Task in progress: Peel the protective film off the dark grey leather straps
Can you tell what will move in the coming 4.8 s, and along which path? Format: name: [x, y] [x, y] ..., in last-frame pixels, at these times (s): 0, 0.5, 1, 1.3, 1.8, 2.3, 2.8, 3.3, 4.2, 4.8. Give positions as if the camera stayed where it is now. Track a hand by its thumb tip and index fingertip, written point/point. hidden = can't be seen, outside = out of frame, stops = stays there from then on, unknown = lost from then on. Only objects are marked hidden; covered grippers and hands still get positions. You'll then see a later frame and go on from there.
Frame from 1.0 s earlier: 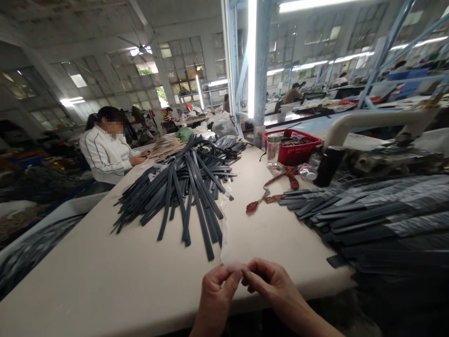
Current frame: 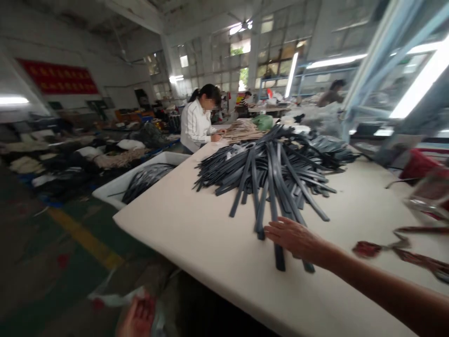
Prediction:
translucent plastic film sleeve: [194, 294] [146, 298] [166, 286] [187, 294] [215, 303] [202, 303] [205, 301] [209, 307] [200, 297] [192, 299]
dark grey leather strap: [275, 220] [266, 207] [272, 249] [273, 255] [273, 257] [278, 270] [296, 276] [297, 279] [300, 282] [284, 273]
right hand: [275, 239]/[263, 237] [256, 242]/[251, 242] [230, 306]/[234, 310] [231, 294]/[230, 288] [217, 298]/[222, 305] [234, 300]/[243, 335] [233, 309]/[235, 317] [234, 304]/[239, 324] [240, 323]/outside [233, 314]/[219, 296]

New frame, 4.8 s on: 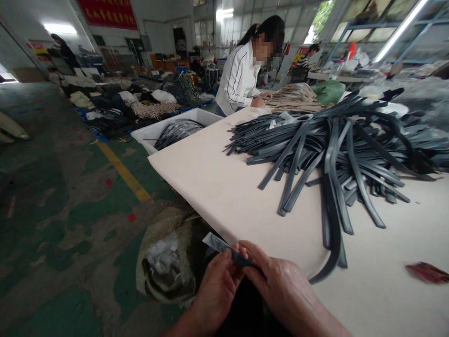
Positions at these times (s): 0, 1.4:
dark grey leather strap: [331, 262] [267, 271]
right hand: [254, 270]/[241, 251] [261, 259]/[246, 241]

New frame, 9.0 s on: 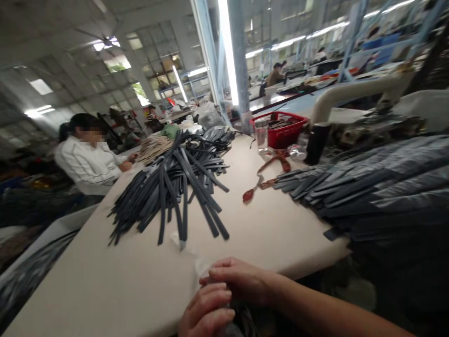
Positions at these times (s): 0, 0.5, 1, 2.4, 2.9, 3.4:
translucent plastic film sleeve: [199, 268] [228, 232] [220, 238] [177, 262] hidden hidden
dark grey leather strap: hidden hidden hidden [197, 205] [189, 216] [181, 226]
right hand: [209, 270]/[206, 286] [229, 219]/[231, 222] [216, 219]/[216, 221] [179, 212]/[177, 220] unknown

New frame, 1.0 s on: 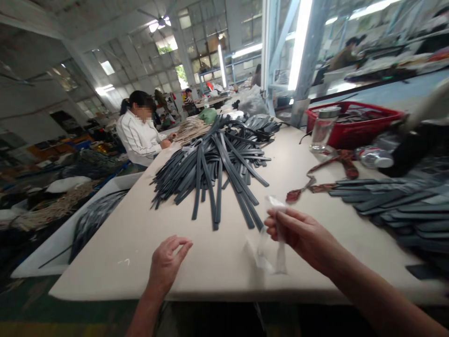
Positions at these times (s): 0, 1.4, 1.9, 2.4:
translucent plastic film sleeve: [275, 234] [216, 242] hidden hidden
dark grey leather strap: hidden [240, 193] [231, 202] [221, 210]
right hand: [276, 214]/[268, 215] [222, 196]/[217, 203] unknown

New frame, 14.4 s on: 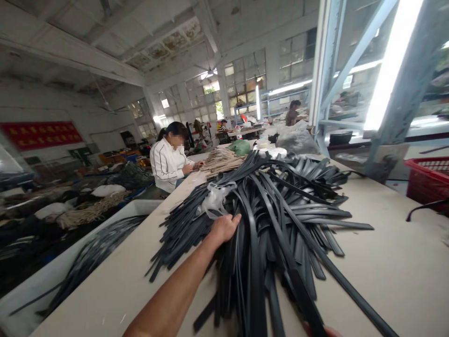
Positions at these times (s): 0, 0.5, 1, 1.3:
dark grey leather strap: hidden hidden [316, 288] outside
translucent plastic film sleeve: hidden [214, 202] [236, 240] outside
left hand: [237, 216]/[231, 222] [220, 210]/[215, 209] [260, 252]/[265, 257] outside

